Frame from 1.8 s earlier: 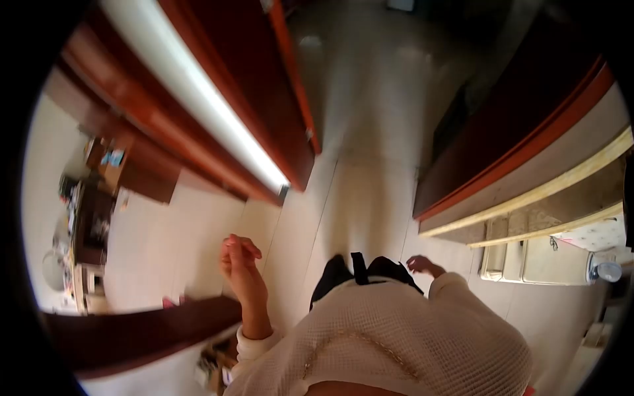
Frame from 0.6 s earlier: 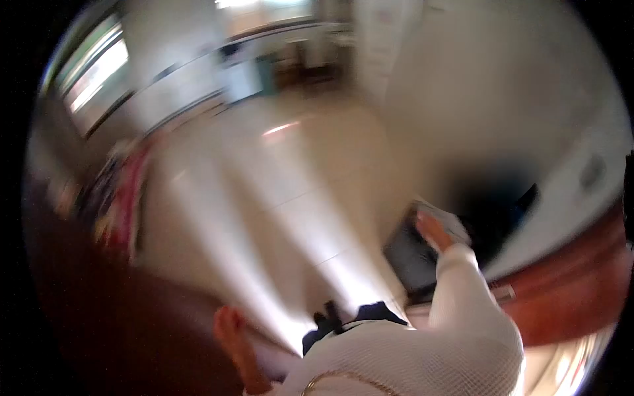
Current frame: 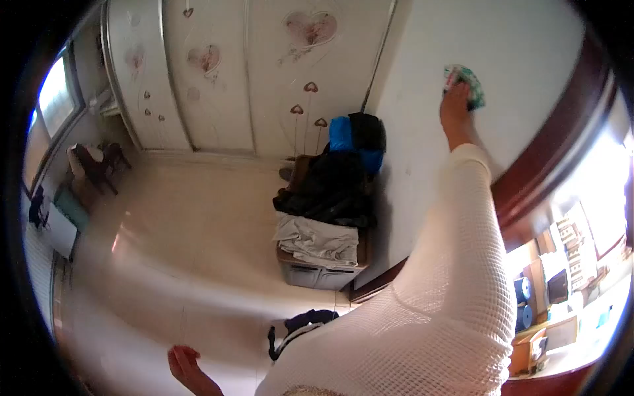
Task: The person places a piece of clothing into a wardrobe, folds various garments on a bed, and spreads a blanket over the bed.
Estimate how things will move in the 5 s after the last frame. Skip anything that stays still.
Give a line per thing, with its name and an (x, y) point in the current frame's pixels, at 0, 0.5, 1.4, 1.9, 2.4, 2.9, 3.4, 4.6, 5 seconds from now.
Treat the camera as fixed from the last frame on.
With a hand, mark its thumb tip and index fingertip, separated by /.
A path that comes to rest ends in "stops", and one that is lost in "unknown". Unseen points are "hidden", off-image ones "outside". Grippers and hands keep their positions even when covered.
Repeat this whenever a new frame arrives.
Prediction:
left hand: (174, 348)/(187, 353) (120, 345)/(130, 343) unknown
right hand: (451, 98)/(457, 85) (306, 149)/(309, 137) (116, 313)/(117, 313) unknown

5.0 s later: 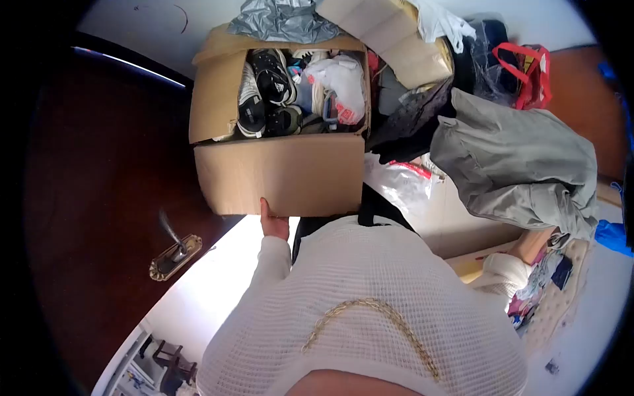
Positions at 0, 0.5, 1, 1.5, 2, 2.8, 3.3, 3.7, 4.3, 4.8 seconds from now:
light gray-green garment: (517, 166) (512, 184) (502, 140) (490, 91) (460, 23) stops
cardboard box of shoes: (280, 124) (285, 99) (279, 88) (279, 91) stops
gray plastic bag: (282, 20) (282, 20) (282, 20) (282, 20) (282, 20) (235, 15) (227, 17) (247, 14) (260, 16) (264, 9)
yellow pack of paper rolls: (388, 38) (388, 38) (388, 38) (388, 38) (373, 19) stops
left hand: (260, 200)/(273, 194) (225, 168)/(233, 153) (290, 104)/(273, 77) (263, 100)/(267, 84) (264, 95)/(268, 76) (264, 95)/(270, 73) (264, 95)/(269, 74) (264, 97)/(269, 73) (265, 96)/(271, 74) (265, 94)/(279, 73)
right hand: (522, 202)/(530, 205) (533, 191)/(543, 194) (543, 159)/(554, 162) unknown

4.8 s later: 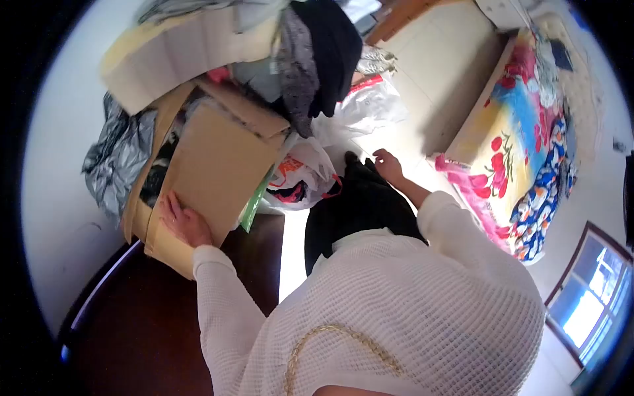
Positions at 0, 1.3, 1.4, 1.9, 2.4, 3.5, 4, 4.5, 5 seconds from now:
gray plastic bag: (117, 158) (117, 158) (117, 158) (117, 158) (117, 158) (110, 198) (115, 114) stops
yellow pack of paper rolls: (186, 51) (186, 51) (186, 51) (186, 51) (186, 51) (186, 51) (186, 51) (154, 60) (162, 54)
white printed plastic bag: (365, 109) (385, 174) (342, 194) (195, 152) (191, 185) (213, 175) (205, 183) (212, 182) (212, 182)
left hand: (183, 210)/(171, 189) (182, 210)/(171, 193) (183, 208)/(170, 191) (170, 261)/(169, 249) (144, 277)/(134, 287) (179, 204)/(167, 202) (161, 199)/(140, 197) stops
right hand: (377, 160)/(375, 154) (397, 169)/(392, 169) (334, 211)/(320, 211) (113, 211)/(110, 202) (171, 189)/(151, 192) (113, 185)/(96, 188) (97, 144)/(81, 135) (114, 88)/(102, 63) (124, 66)/(99, 38)

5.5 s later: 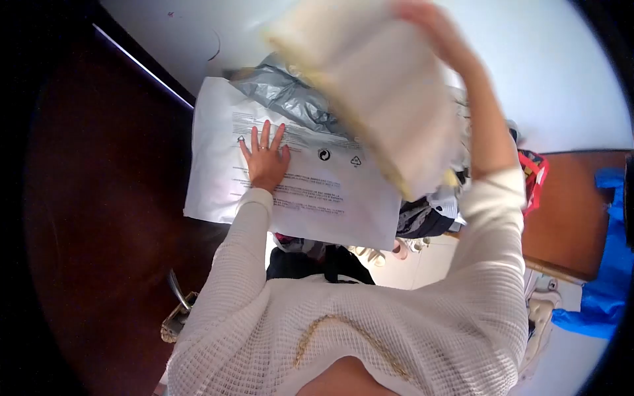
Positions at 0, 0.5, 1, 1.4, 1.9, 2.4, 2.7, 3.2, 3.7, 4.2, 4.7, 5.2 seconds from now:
light gray-green garment: (460, 145) (460, 145) (460, 145) (460, 145) (460, 145) (460, 145) (460, 145) (460, 145) (460, 145) (438, 150) (441, 145) (455, 136)
yellow pack of paper rolls: (371, 89) (306, 139) (337, 131) (314, 115) (322, 130) (321, 133) (333, 137) (360, 143) stops
cream paper roll: hidden hidden hidden hidden hidden hidden hidden (438, 228) (413, 278) (420, 270) (430, 267) (417, 281)
black garment: (428, 220) (428, 220) (428, 220) (428, 220) (428, 220) (428, 220) (428, 220) (428, 220) (428, 220) (428, 220) (428, 220) (463, 211)
left hand: (285, 149)/(282, 126) (283, 155)/(273, 139) (266, 156)/(248, 140) (283, 183)/(263, 160) (400, 214)/(399, 197) (397, 220)/(398, 206) (312, 157)/(295, 150) (324, 193)/(304, 176) (417, 287)/(415, 263) (429, 273)/(412, 254) (441, 269)/(419, 251) (428, 282)/(407, 264)
right hand: (407, 18)/(397, 15) (422, 190)/(434, 185) (455, 192)/(449, 182) (405, 171)/(401, 162) (399, 195)/(387, 180) (357, 146)/(358, 120) (374, 162)/(375, 139) (448, 249)/(446, 240) (454, 263)/(462, 250) (428, 172)/(449, 143) (401, 174)/(405, 153) (445, 209)/(452, 202)

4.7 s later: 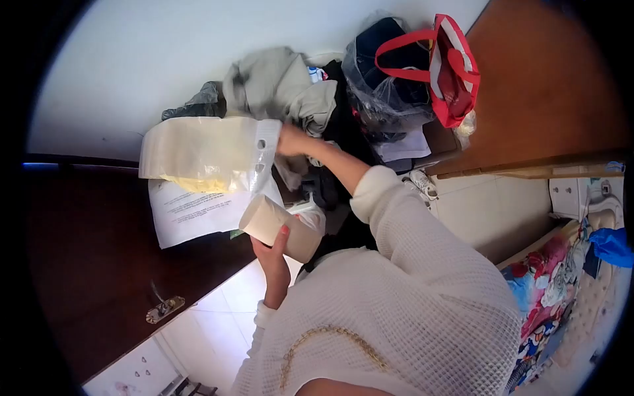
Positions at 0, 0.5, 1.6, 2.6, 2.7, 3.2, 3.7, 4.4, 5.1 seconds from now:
light gray-green garment: (282, 99) (257, 89) stops
cream paper roll: (280, 229) (269, 247) (315, 204) (270, 145) (274, 140) (309, 116) (311, 193) (399, 259) (300, 370)
dark gray patterned pants: (322, 186) (322, 186) hidden (335, 135) (331, 124) (502, 197) (464, 310) (380, 332) (356, 328)
black garment: (344, 129) (347, 141) (322, 126) (293, 109) (288, 103) (318, 152) (316, 198) stops
left hand: (284, 228)/(265, 215) (273, 246)/(255, 232) (319, 202)/(312, 182) (268, 136)/(255, 130) (272, 127)/(260, 128) (320, 109)/(305, 99) (319, 189)/(308, 171) (387, 272)/(387, 253) (301, 381)/(281, 335)
right hand: (268, 148)/(265, 128) (353, 153)/(362, 141) (316, 159)/(319, 151) (354, 69)/(344, 72) (337, 46)/(330, 45) unknown

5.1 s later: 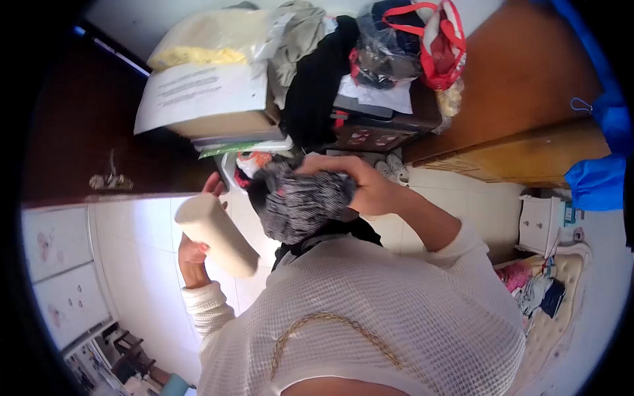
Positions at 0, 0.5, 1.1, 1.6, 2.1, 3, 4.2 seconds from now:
cream paper roll: (218, 236) (215, 324) (163, 348) (169, 384) (131, 384) (131, 381) (124, 390)
dark gray patterned pants: (302, 201) (178, 310) (123, 340) (158, 346) (135, 359) (138, 351) (123, 356)
left hand: (212, 244)/(217, 182) (220, 331)/(197, 310) (176, 366)/(165, 364) (169, 384)/(158, 378) (121, 393)/(117, 381) (124, 391)/(116, 378) unknown
right hand: (321, 204)/(294, 175) (157, 336)/(139, 326) (150, 305)/(145, 301) (113, 300)/(112, 296) (102, 346)/(96, 337) (80, 327)/(80, 326) unknown

